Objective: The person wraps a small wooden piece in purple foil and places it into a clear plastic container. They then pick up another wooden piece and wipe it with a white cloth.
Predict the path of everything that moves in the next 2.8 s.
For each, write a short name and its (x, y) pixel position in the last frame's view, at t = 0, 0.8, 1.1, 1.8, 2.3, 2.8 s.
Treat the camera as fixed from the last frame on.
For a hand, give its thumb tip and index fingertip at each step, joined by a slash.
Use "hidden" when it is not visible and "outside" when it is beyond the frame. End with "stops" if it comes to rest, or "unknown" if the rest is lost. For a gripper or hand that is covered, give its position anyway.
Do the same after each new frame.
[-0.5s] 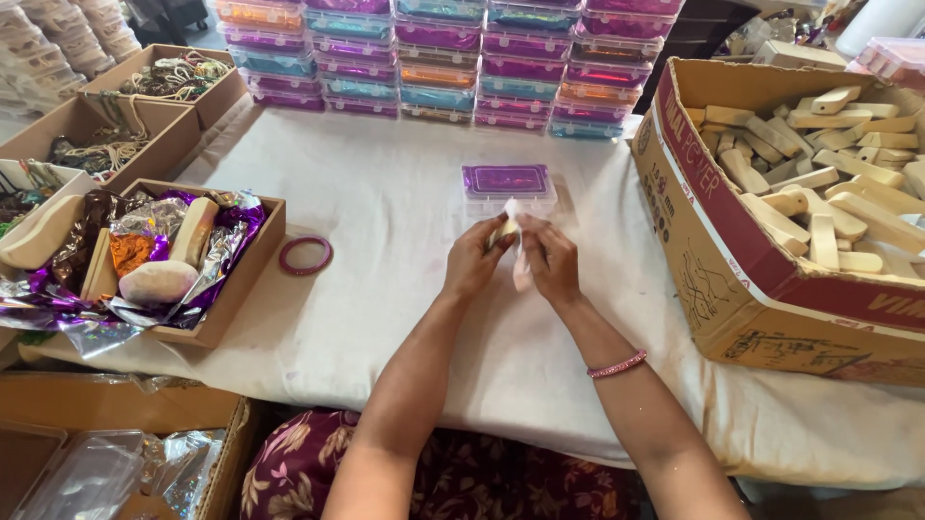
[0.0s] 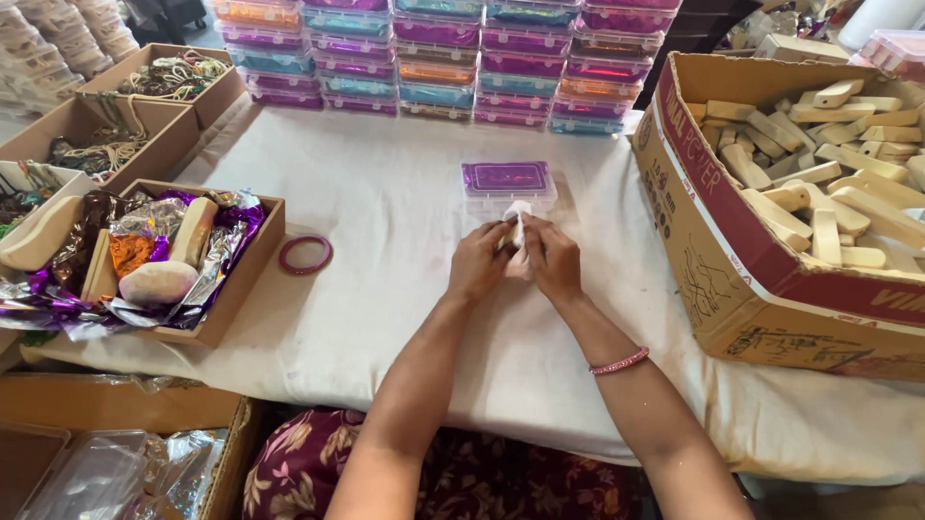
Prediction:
small wooden piece: (510, 238) (477, 224) (500, 241) (520, 251) (506, 257) hidden
white cloth: (517, 235) (483, 232) (517, 237) (514, 228) (523, 226) (511, 226)
left hand: (516, 244)/(515, 221) (464, 212)/(492, 213) (492, 223)/(499, 210) (495, 256)/(489, 239) (511, 278)/(501, 245) (518, 274)/(516, 245)
right hand: (530, 227)/(526, 214) (479, 279)/(476, 264) (507, 237)/(521, 210) (507, 271)/(497, 233) (520, 245)/(520, 233) (525, 251)/(519, 237)

